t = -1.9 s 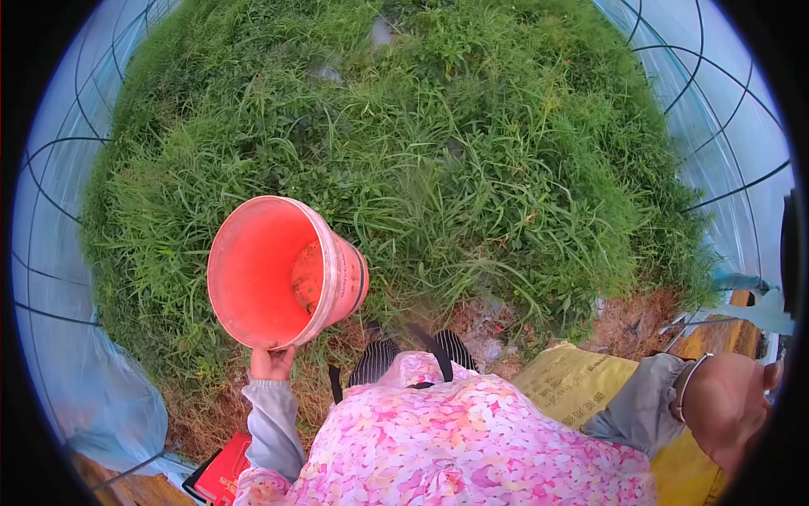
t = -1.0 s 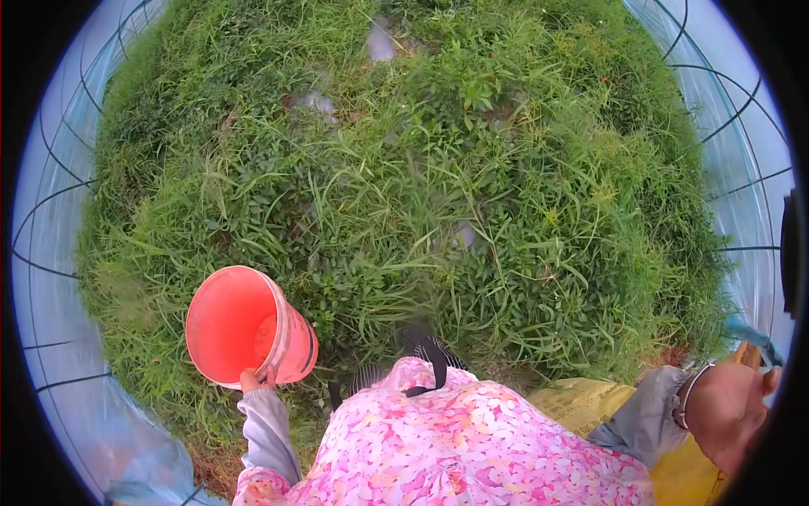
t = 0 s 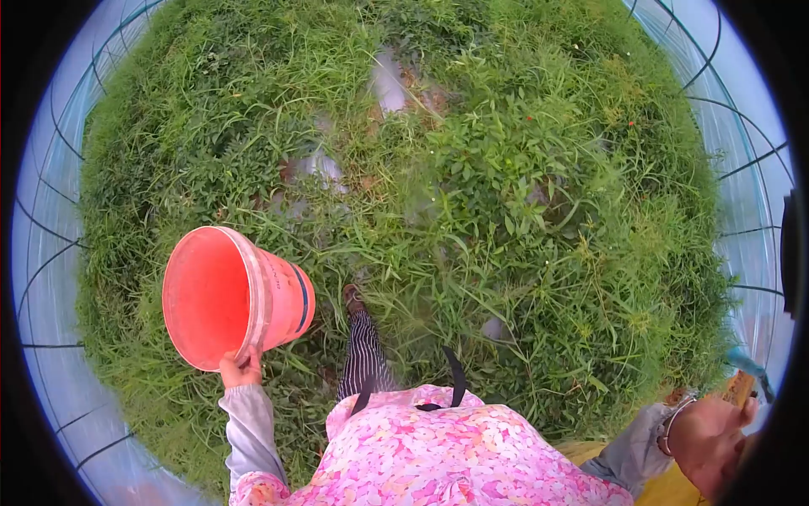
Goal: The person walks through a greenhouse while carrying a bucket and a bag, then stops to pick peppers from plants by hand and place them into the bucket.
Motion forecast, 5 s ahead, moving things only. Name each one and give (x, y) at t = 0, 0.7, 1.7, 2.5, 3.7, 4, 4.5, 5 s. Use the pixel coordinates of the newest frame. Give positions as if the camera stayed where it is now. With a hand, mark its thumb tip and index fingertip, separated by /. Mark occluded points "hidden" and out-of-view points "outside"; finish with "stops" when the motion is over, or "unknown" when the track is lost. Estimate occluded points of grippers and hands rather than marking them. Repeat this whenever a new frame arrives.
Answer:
red plastic bucket: (235, 299) (240, 70) (274, 22) outside outside outside stops
yellow woven sack: (664, 487) outside outside outside outside outside outside outside
left hand: (234, 340)/(239, 332) (227, 125)/(232, 122) (269, 52)/(266, 56) (285, 6)/(282, 10) outside (307, 7)/(311, 7) (298, 6)/(298, 7) outside

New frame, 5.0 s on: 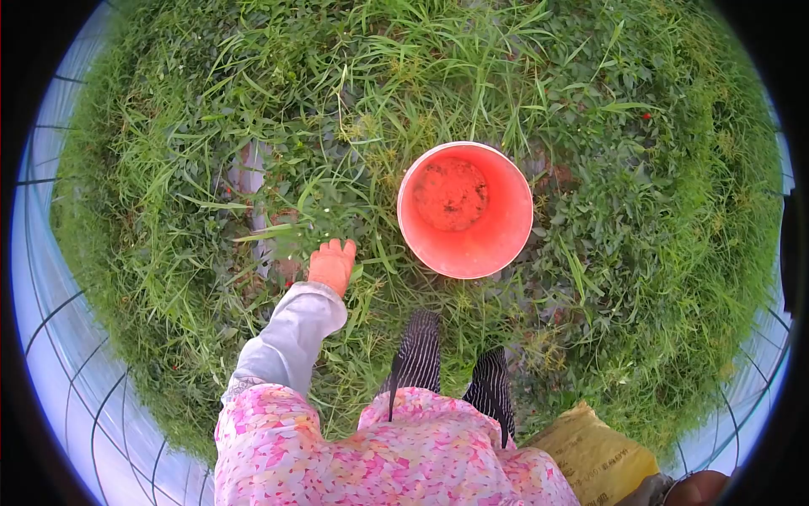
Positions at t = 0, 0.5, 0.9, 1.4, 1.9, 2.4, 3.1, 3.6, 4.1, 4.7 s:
red plastic bucket: (464, 209) (463, 209) (452, 215) (454, 171) (374, 101) (370, 1) outside outside outside hidden
yellow woven sack: (594, 455) (597, 458) (608, 454) outside hidden hidden hidden hidden hidden hidden
small red pepper: hidden hidden (461, 198) (460, 167) (402, 86) outside outside outside outside hidden
left hand: (340, 264)/(348, 243) (432, 253)/(421, 247) (406, 248)/(396, 252) (402, 211)/(408, 211) (344, 160)/(350, 158) (332, 25)/(336, 29) outside outside outside unknown

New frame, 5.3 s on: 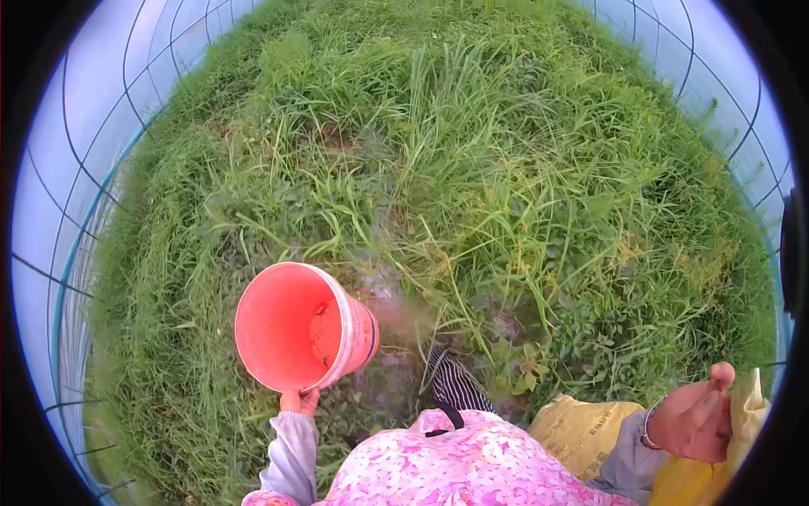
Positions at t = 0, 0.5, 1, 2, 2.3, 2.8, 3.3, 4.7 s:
red plastic bucket: (305, 328) (280, 214) (275, 129) (324, 66) (318, 45) (327, 27) (330, 12) (361, 3)
yellow woven sack: (594, 433) (536, 117) outside outside outside outside outside outside
small red pepper: (321, 307) (298, 197) (290, 122) (331, 65) (332, 48) (334, 27) (335, 11) hidden
left hand: (299, 385)/(300, 376) (261, 263)/(263, 259) (258, 157)/(260, 157) (310, 75)/(313, 76) (309, 53)/(312, 54) (317, 31)/(319, 32) (325, 16)/(326, 17) (355, 4)/(356, 4)
right hand: (728, 390)/(736, 400) (629, 38)/(638, 17) outside outside outside outside outside outside

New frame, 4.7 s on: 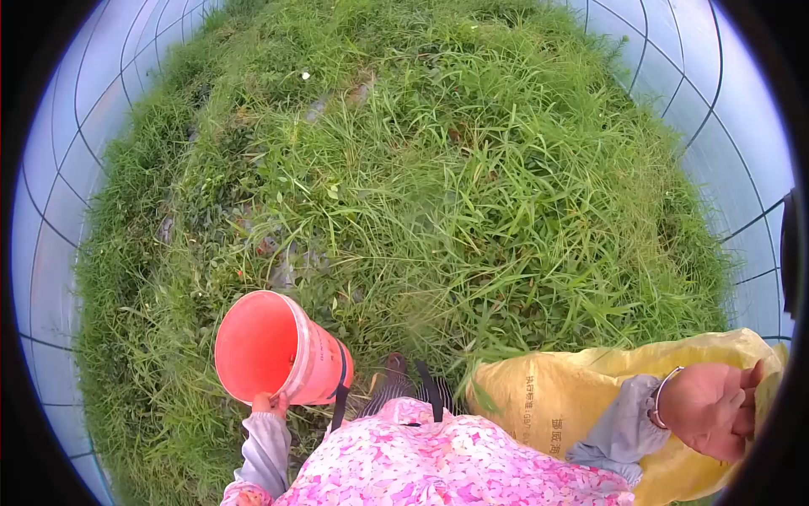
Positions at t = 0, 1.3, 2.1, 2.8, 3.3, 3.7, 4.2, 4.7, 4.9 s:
red plastic bucket: (281, 350) (252, 167) (266, 83) (275, 53) (269, 33) (273, 22) (286, 21) (295, 19) (301, 17)
yellow woven sack: (600, 392) (440, 18) outside outside outside outside outside stops
small red pepper: hidden (260, 171) (276, 77) (283, 51) (271, 32) (280, 21) (291, 22) (298, 20) (303, 17)
left hand: (269, 392)/(272, 388) (231, 190)/(233, 190) (249, 95)/(251, 97) (260, 57)/(261, 60) (259, 38)/(260, 40) (262, 27)/(263, 28) (277, 23)/(277, 25) (286, 20)/(286, 22) (294, 17)/(294, 19)

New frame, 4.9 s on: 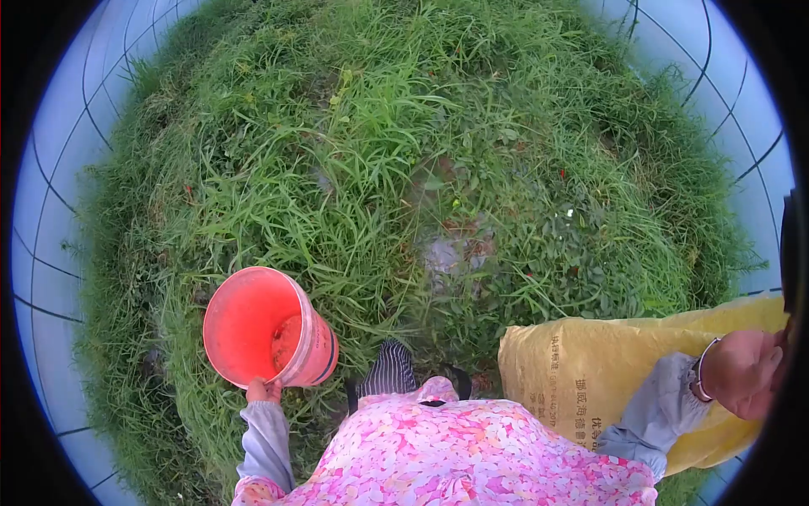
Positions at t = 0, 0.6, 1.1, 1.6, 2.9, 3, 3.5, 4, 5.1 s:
red plastic bucket: (269, 329) (234, 172) (258, 126) (234, 77) (250, 21) (260, 17) (292, 5) (300, 4) outside
yellow woven sack: (619, 367) (436, 8) outside outside outside outside outside outside outside
small red pepper: (278, 333) (250, 162) (268, 126) hidden hidden hidden hidden hidden hidden
left hand: (259, 375)/(259, 369) (209, 222)/(212, 220) (236, 148)/(239, 150) (220, 95)/(221, 97) (241, 27)/(242, 29) (252, 21)/(253, 23) (279, 7)/(280, 9) (290, 6)/(290, 7) outside

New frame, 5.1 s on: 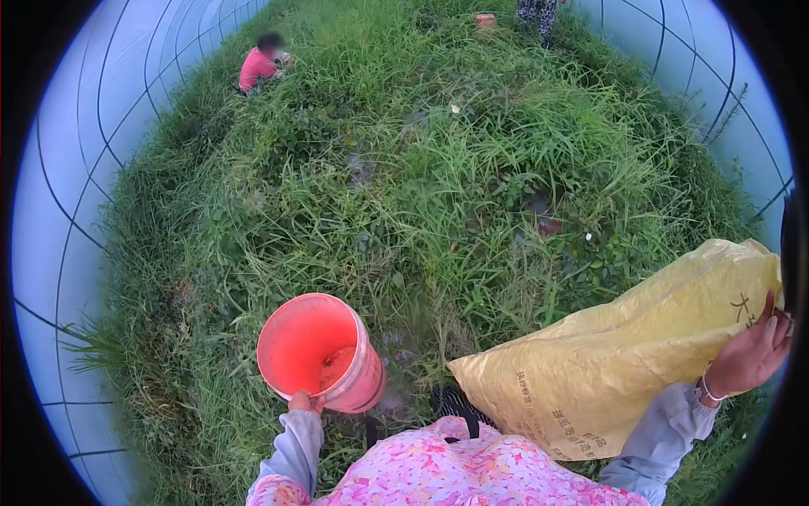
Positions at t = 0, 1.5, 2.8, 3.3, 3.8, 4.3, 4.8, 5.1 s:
red plastic bucket: (320, 354) (300, 188) (321, 89) (318, 97) (320, 71) (342, 52) (337, 32) (338, 29)
yellow woven sack: (619, 354) (510, 119) (491, 38) (458, 26) (447, 23) (454, 22) (457, 18) (451, 13)
left hand: (306, 392)/(308, 385) (276, 213)/(279, 214) (306, 101)/(308, 102) (302, 103)/(304, 105) (306, 78)/(309, 80) (325, 54)/(327, 56) (325, 37)/(326, 39) (328, 35)/(329, 36)

